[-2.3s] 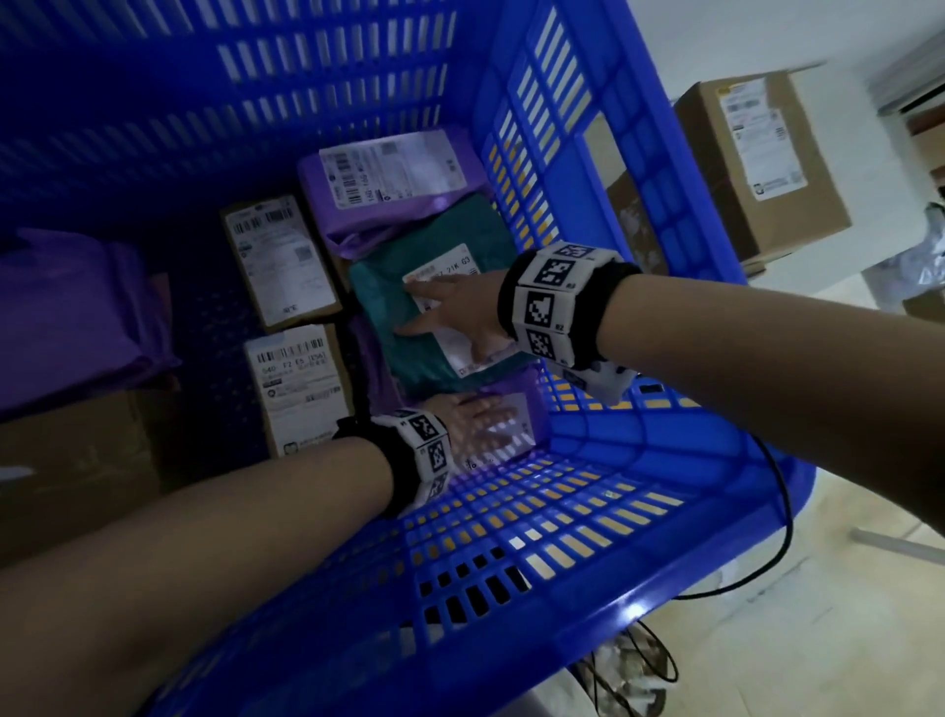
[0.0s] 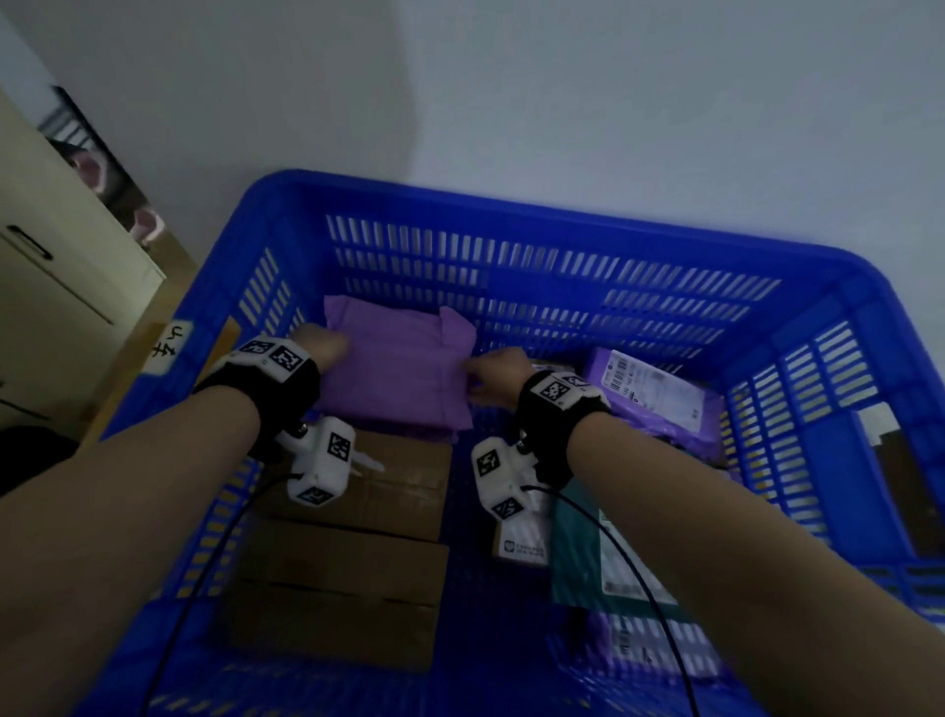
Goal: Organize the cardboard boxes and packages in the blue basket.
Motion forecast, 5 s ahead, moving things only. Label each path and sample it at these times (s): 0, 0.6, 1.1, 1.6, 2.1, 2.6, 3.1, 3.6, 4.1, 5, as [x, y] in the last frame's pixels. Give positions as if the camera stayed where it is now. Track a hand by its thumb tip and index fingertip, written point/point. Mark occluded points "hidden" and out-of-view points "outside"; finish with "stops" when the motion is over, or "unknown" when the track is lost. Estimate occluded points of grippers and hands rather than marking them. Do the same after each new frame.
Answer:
purple mailer with barcode label: [396, 364] [509, 325] [533, 297] [526, 271] [531, 345] [512, 433] [507, 451] [551, 468] [572, 498] [733, 549]
teal mailer: [605, 554] [605, 554] [605, 554] [605, 554] [605, 554] [631, 542] [625, 530] [668, 549] [654, 535] [623, 535]
thick folded purple parcel: [654, 399] [654, 399] [654, 399] [654, 399] [654, 399] [654, 399] [654, 399] [676, 406] [655, 398] [655, 398]
left hand: [331, 348]/[319, 359] [424, 266]/[418, 283] [440, 306]/[442, 278] [474, 196]/[482, 151] [516, 278]/[512, 177] [471, 419]/[474, 400] [463, 443]/[463, 427] [505, 449]/[514, 433] [522, 464]/[532, 450] [679, 546]/[677, 526]
right hand: [460, 372]/[460, 374] [610, 307]/[591, 346] [635, 294]/[639, 273] [611, 257]/[672, 158] [595, 326]/[603, 314] [610, 482]/[614, 448] [604, 579]/[538, 507] [685, 532]/[617, 448] [673, 507]/[642, 449] [716, 463]/[709, 438]

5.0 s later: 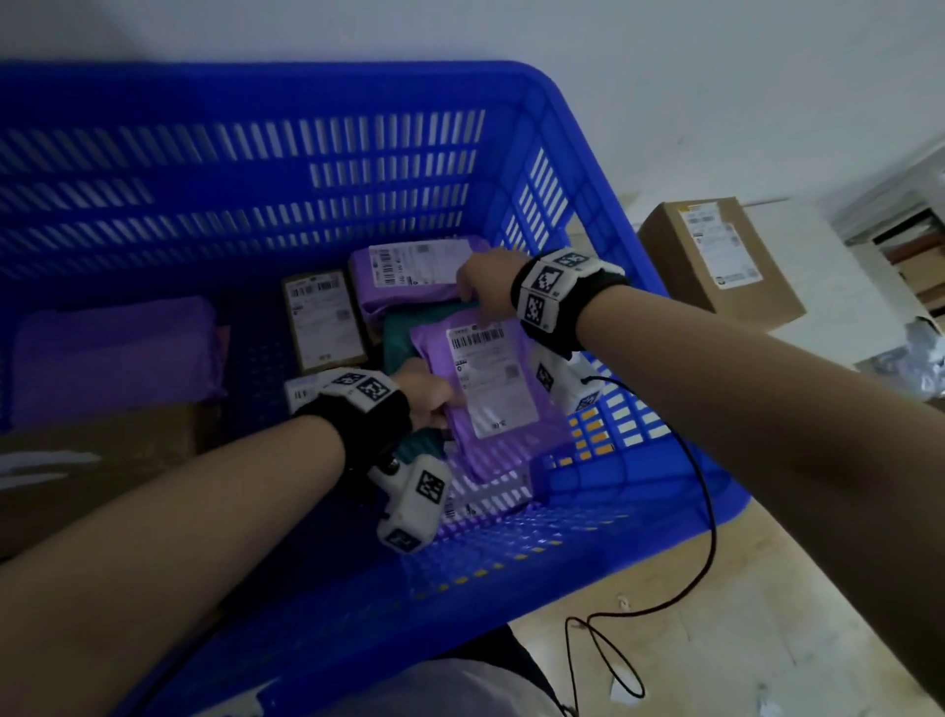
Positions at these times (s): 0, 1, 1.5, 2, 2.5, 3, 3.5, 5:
purple mailer with barcode label: [495, 390] [479, 428] stops
purple mailer with large 20 on label: [118, 359] [118, 359] [117, 360] [127, 332] [68, 228] [49, 96] outside [387, 240]
left hand: [463, 406]/[466, 388] [16, 332]/[7, 343] unknown
right hand: [479, 319]/[472, 297] [202, 334]/[226, 311] [189, 351]/[204, 342] [191, 333]/[207, 312] [223, 228]/[206, 210] [290, 142]/[252, 85] outside/[293, 20] [454, 236]/[466, 182]

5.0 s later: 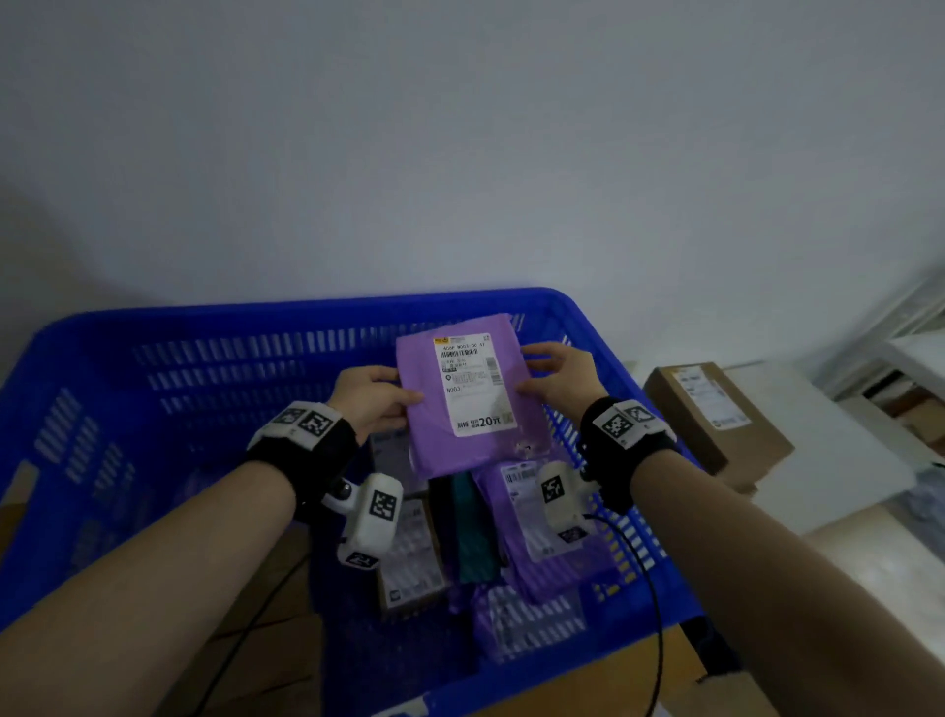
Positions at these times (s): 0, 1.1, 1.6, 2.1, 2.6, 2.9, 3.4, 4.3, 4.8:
purple mailer with large 20 on label: [471, 393] [501, 422] stops
small purple mailer with yellow-marked label: [269, 494] [269, 494] [246, 491] [238, 489] [243, 451] [230, 433] [242, 422] [261, 365] [232, 259]
left hand: [425, 400]/[414, 382] [241, 474]/[229, 454] [243, 522]/[243, 513] [243, 514]/[240, 497] [191, 426]/[210, 444] [190, 407]/[206, 445] [230, 451]/[242, 437] [215, 306]/[216, 271] [198, 325]/[202, 317]
right hand: [515, 390]/[520, 357] [322, 468]/[314, 427] [286, 487]/[293, 494] [275, 481]/[296, 475] [296, 428]/[298, 428] [284, 437]/[272, 424] [283, 478]/[287, 435] [301, 324]/[295, 317] [310, 249]/[310, 229]

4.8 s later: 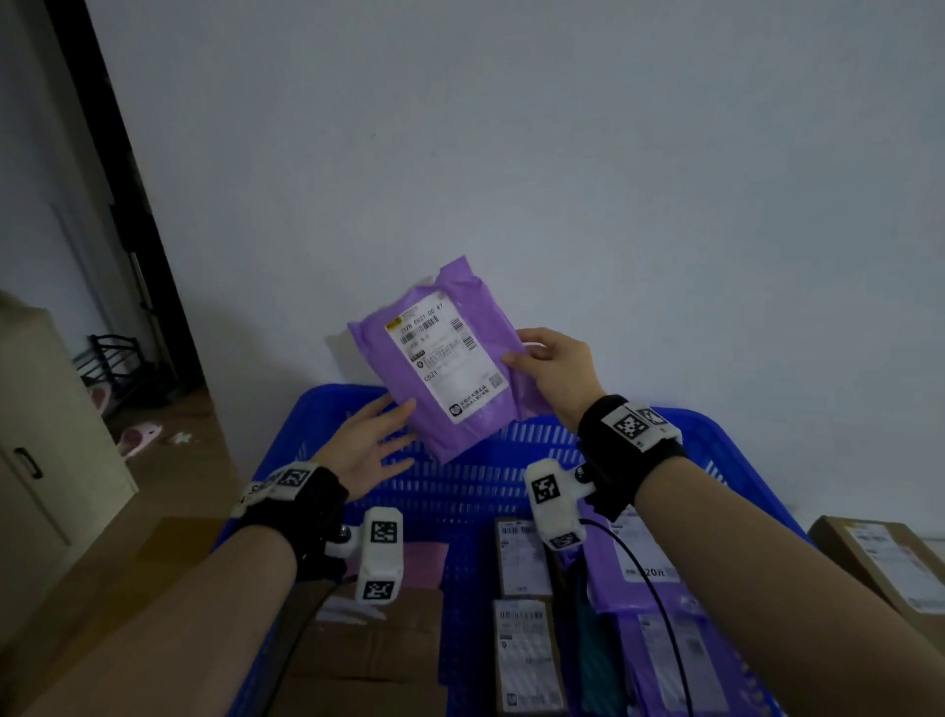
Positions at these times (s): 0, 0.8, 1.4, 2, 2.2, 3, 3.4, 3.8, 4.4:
small purple mailer with yellow-marked label: [446, 359] [499, 517] [505, 564] [510, 557] stops
pink mailer: [421, 565] [421, 565] [421, 565] [421, 565] [421, 565] [388, 550] [393, 536] [404, 489] [447, 430]
left hand: [418, 404]/[412, 397] [465, 513]/[459, 505] [485, 565]/[480, 555] [476, 553]/[476, 544] [417, 519]/[417, 519] [344, 539]/[333, 559] [341, 525]/[335, 543] [355, 480]/[365, 494] [361, 393]/[387, 409]
right hand: [503, 358]/[505, 344] [554, 539]/[549, 495] [530, 576]/[520, 542] [504, 572]/[504, 535] [464, 529]/[472, 512] [427, 568]/[431, 574] [435, 565]/[431, 558] [463, 509]/[443, 496] [517, 450]/[514, 417]

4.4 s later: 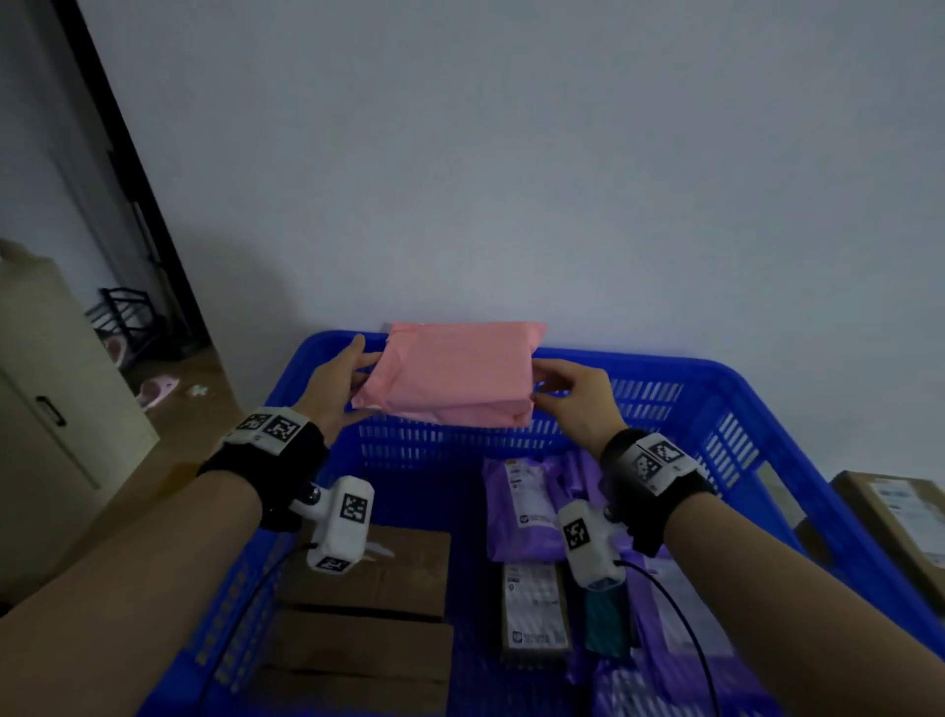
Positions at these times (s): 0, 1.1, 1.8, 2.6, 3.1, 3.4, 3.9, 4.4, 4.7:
pink mailer: [453, 374] [481, 376] [499, 468] [545, 536] [559, 566] [557, 563] [551, 579] stops
cardboard box with torn white sticker: [376, 571] [376, 571] [376, 571] [376, 571] [376, 571] [376, 571] [376, 571] [389, 560] [395, 562]
left hand: [363, 337]/[392, 356] [426, 394]/[412, 361] [468, 459]/[475, 440] [517, 555]/[514, 541] [526, 553]/[522, 552] [520, 533]/[504, 538] [360, 513]/[335, 521] [338, 514]/[338, 526] [338, 523]/[323, 537]
right hand: [528, 399]/[525, 365] [549, 385]/[557, 383] [543, 407]/[555, 379] [561, 562]/[563, 494] [547, 581]/[536, 511] [544, 555]/[538, 493] [443, 551]/[455, 536] [432, 565]/[442, 564] [445, 569]/[448, 564]

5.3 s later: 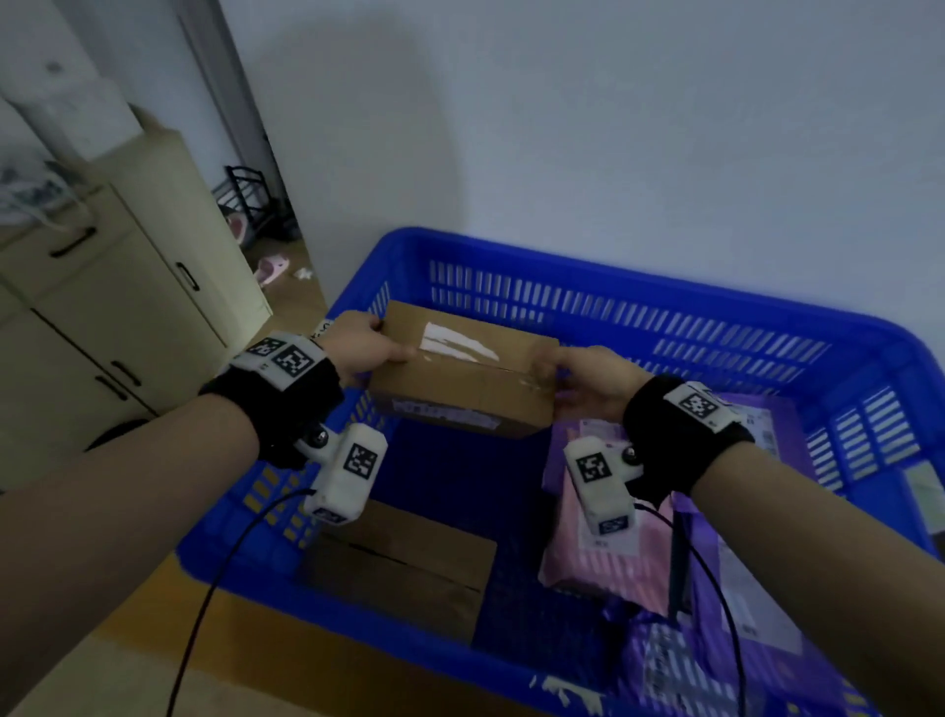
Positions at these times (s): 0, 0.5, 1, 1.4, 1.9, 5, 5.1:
cardboard box with torn white sticker: [464, 370] [438, 316] [438, 213] [444, 196] [383, 256] [498, 426] [498, 426]
cardboard box with center seam: [402, 568] [402, 568] [402, 568] [402, 568] [402, 568] [416, 549] [422, 550]
left hand: [418, 345]/[384, 322] [397, 252]/[404, 269] [353, 173]/[403, 182] [313, 92]/[389, 132] [388, 237]/[421, 142] unknown
right hand: [530, 357]/[531, 365] [582, 312]/[572, 326] [640, 250]/[597, 257] [593, 231]/[626, 196] [529, 284]/[578, 199] [484, 539]/[485, 550] [490, 536]/[491, 544]

